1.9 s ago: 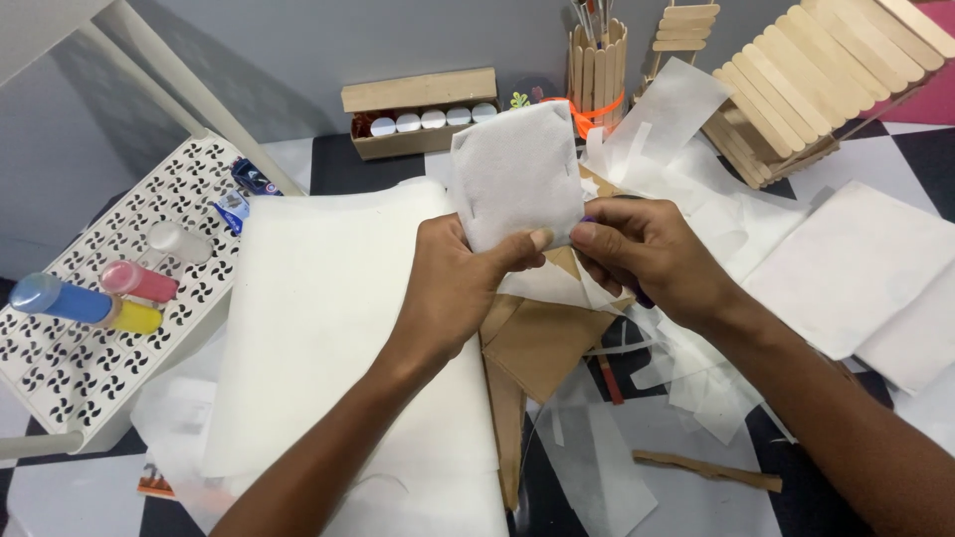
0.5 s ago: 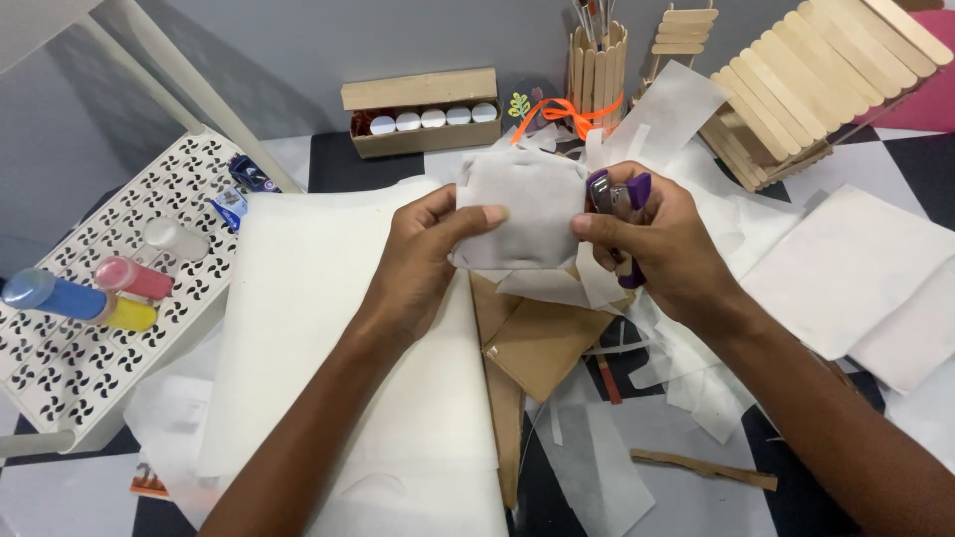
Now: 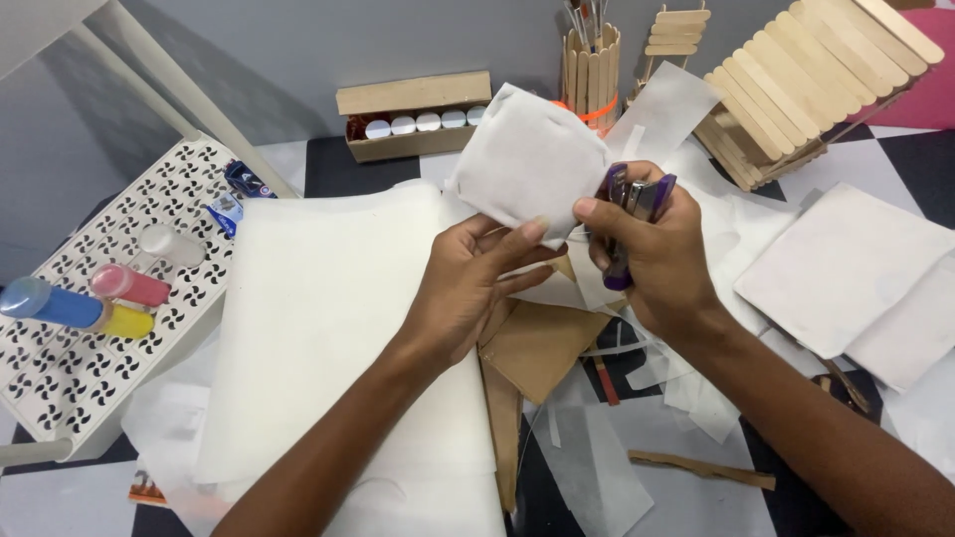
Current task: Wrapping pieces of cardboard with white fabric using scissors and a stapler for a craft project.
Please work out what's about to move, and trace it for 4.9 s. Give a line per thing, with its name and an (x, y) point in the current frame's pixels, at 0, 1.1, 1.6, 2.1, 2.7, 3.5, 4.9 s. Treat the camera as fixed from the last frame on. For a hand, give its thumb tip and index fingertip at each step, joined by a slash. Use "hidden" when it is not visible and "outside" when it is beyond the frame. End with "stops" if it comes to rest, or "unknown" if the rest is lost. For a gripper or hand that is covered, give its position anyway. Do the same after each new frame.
small white fabric-wrapped square: (528, 164) (517, 187) (528, 188) (506, 162) (517, 230) (523, 246) (529, 238)
purple stapler: (630, 216) (588, 286) (592, 287) (563, 260) (576, 296) stops
left hand: (548, 222)/(540, 210) (539, 250)/(525, 221) (538, 261)/(533, 244) (527, 219)/(520, 202) (474, 256)/(492, 245) (484, 246)/(496, 208) (478, 216)/(501, 224)
right hand: (577, 203)/(598, 187) (562, 248)/(540, 241) (562, 248)/(546, 244) (532, 279)/(538, 246) (587, 192)/(584, 139) (570, 205)/(561, 196) (576, 225)/(550, 195)

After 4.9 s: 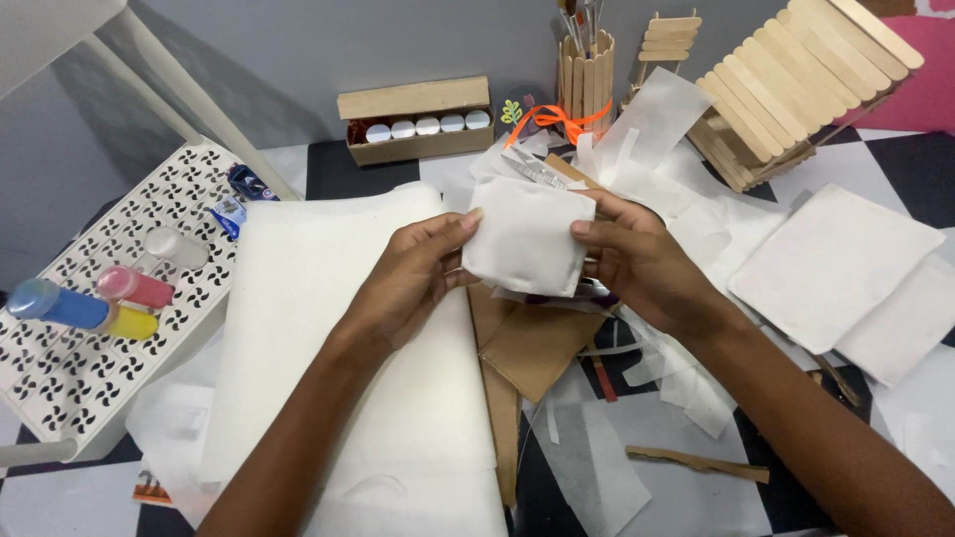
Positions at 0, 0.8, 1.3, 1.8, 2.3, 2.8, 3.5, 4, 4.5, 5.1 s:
small white fabric-wrapped square: (527, 237) (731, 240) (912, 266) (921, 265) (881, 280) stops
left hand: (477, 216)/(499, 224) (661, 208)/(641, 214) (785, 253)/(771, 218) (762, 305)/(793, 261) (499, 226)/(505, 210) (469, 245)/(477, 235) (473, 246)/(481, 236) (529, 331)/(494, 321) (511, 338)/(495, 350) (527, 356)/(511, 332)
right hand: (572, 225)/(547, 196) (728, 257)/(692, 265) (894, 275)/(913, 248) (849, 296)/(867, 277) (688, 284)/(700, 265) (580, 274)/(575, 261) (580, 275)/(578, 256) (602, 256)/(611, 229) (700, 215)/(693, 189) (700, 184)/(680, 152)

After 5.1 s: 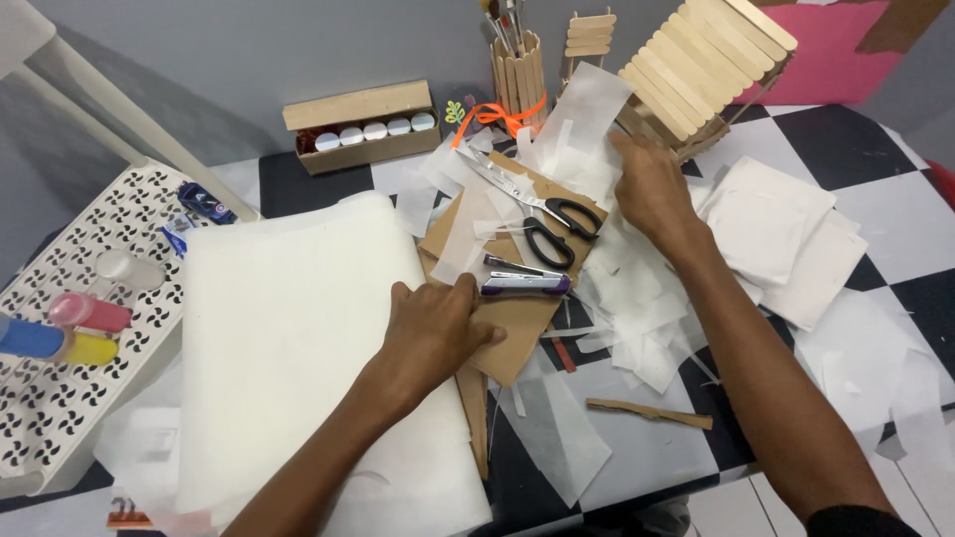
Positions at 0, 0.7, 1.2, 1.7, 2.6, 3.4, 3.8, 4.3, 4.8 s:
black-handled scissors: (531, 206) (531, 206) (531, 206) (532, 215) (551, 199) (561, 213) (556, 207) (568, 211) (602, 162)
large notched brown cardboard piece: (510, 268) (510, 268) (510, 268) (510, 268) (410, 283) (321, 129) (349, 107) (351, 86) (295, 76)
rectangular white fabric strip: (624, 161) (611, 152) (614, 126) (627, 166) stops
left hand: (488, 334)/(471, 314) (501, 330)/(473, 314) (499, 330)/(469, 309) (505, 345)/(462, 334) (322, 303)/(377, 287) (63, 147)/(101, 160) (147, 131)/(160, 140) (280, 155)/(199, 133) (197, 146)/(169, 112)
right hand: (630, 164)/(611, 137) (634, 126)/(629, 121) (673, 63)/(680, 91) (560, 252)/(551, 225) (568, 228)/(562, 214) (575, 222)/(558, 197) (568, 226)/(553, 194) (570, 216)/(564, 166) (604, 227)/(560, 171)

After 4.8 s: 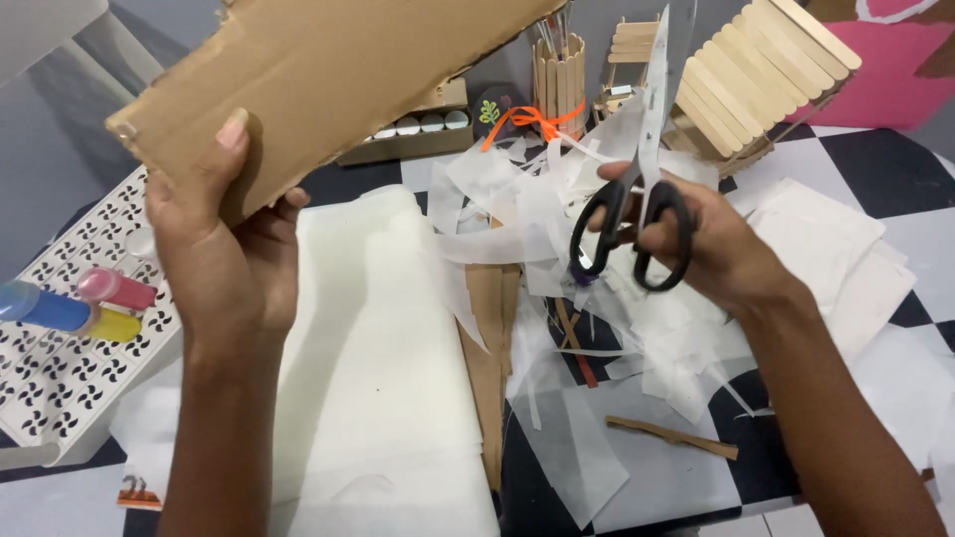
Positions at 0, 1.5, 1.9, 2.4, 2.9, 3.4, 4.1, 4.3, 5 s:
black-handled scissors: (645, 172) (545, 288) (548, 287) (525, 255) (547, 256) (557, 259) (555, 257) (552, 256) (560, 264)
large notched brown cardboard piece: (351, 60) (566, 112) (559, 111) (527, 97) (551, 106) (581, 107) (588, 120) (579, 115) (603, 130)
left hand: (239, 127)/(212, 90) (471, 217)/(470, 185) (473, 222)/(471, 192) (459, 197)/(452, 174) (486, 218)/(486, 200) (506, 223)/(501, 210) (516, 220)/(505, 204) (505, 213)/(492, 195) (523, 227)/(507, 200)
right hand: (647, 240)/(599, 178) (528, 337)/(520, 267) (528, 334)/(515, 271) (514, 315)/(502, 269) (529, 311)/(520, 261) (541, 305)/(537, 277) (536, 303)/(534, 279) (535, 305)/(529, 277) (534, 305)/(539, 299)

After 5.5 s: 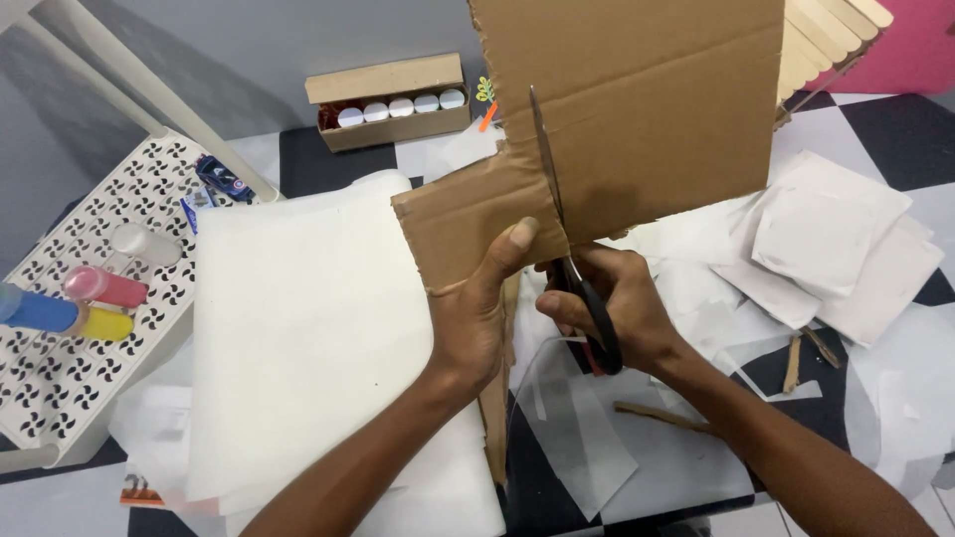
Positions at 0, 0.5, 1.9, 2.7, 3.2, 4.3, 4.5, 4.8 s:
black-handled scissors: (567, 254) (575, 254) (607, 292) (643, 300) (634, 277) (590, 233) (587, 235) (583, 240)
large notched brown cardboard piece: (615, 112) (615, 108) (501, 93) (512, 83) (598, 111) (491, 93) stops
left hand: (534, 229)/(517, 196) (537, 226)/(523, 195) (469, 163)/(463, 160) (487, 198)/(427, 219) (545, 233)/(511, 247) (512, 209)/(486, 131) (510, 212)/(483, 133) (505, 222)/(484, 137)
right hand: (535, 300)/(550, 304) (545, 299)/(551, 281) (642, 376)/(576, 325) (622, 363)/(598, 286) (615, 331)/(580, 268) (575, 281)/(564, 258) (575, 286)/(561, 262) (576, 298)/(556, 265)

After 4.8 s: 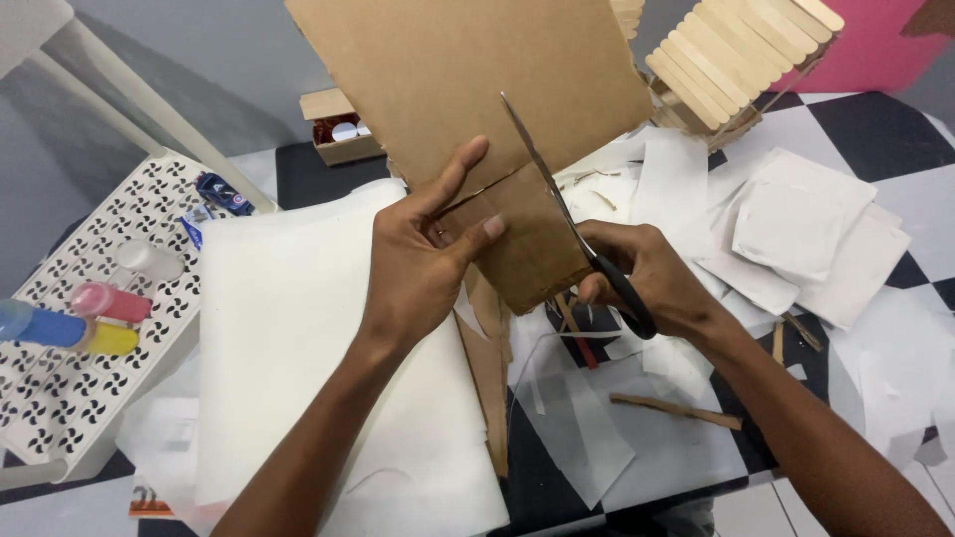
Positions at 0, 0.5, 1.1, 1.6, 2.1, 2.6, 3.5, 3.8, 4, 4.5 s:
black-handled scissors: (577, 236) (555, 247) (571, 248) (571, 249) (563, 247) (580, 246) (623, 243) (642, 241) (642, 241) (624, 247)
large notched brown cardboard piece: (485, 101) (470, 115) (509, 98) (512, 99) (499, 122) (401, 39) (485, 84) (485, 94) (480, 96) (539, 64)
left hand: (503, 221)/(480, 142) (483, 236)/(464, 153) (526, 196)/(503, 145) (524, 191)/(506, 153) (510, 193)/(494, 159) (443, 141)/(409, 96) (511, 185)/(484, 141) (509, 188)/(478, 149) (503, 190)/(475, 155) (493, 164)/(403, 116)
right hand: (573, 290)/(553, 263) (543, 300)/(526, 260) (554, 293)/(538, 254) (555, 297)/(542, 261) (547, 286)/(535, 259) (570, 295)/(564, 235) (534, 238)/(531, 248) (532, 252)/(523, 251) (531, 256)/(522, 245) (546, 209)/(543, 211)

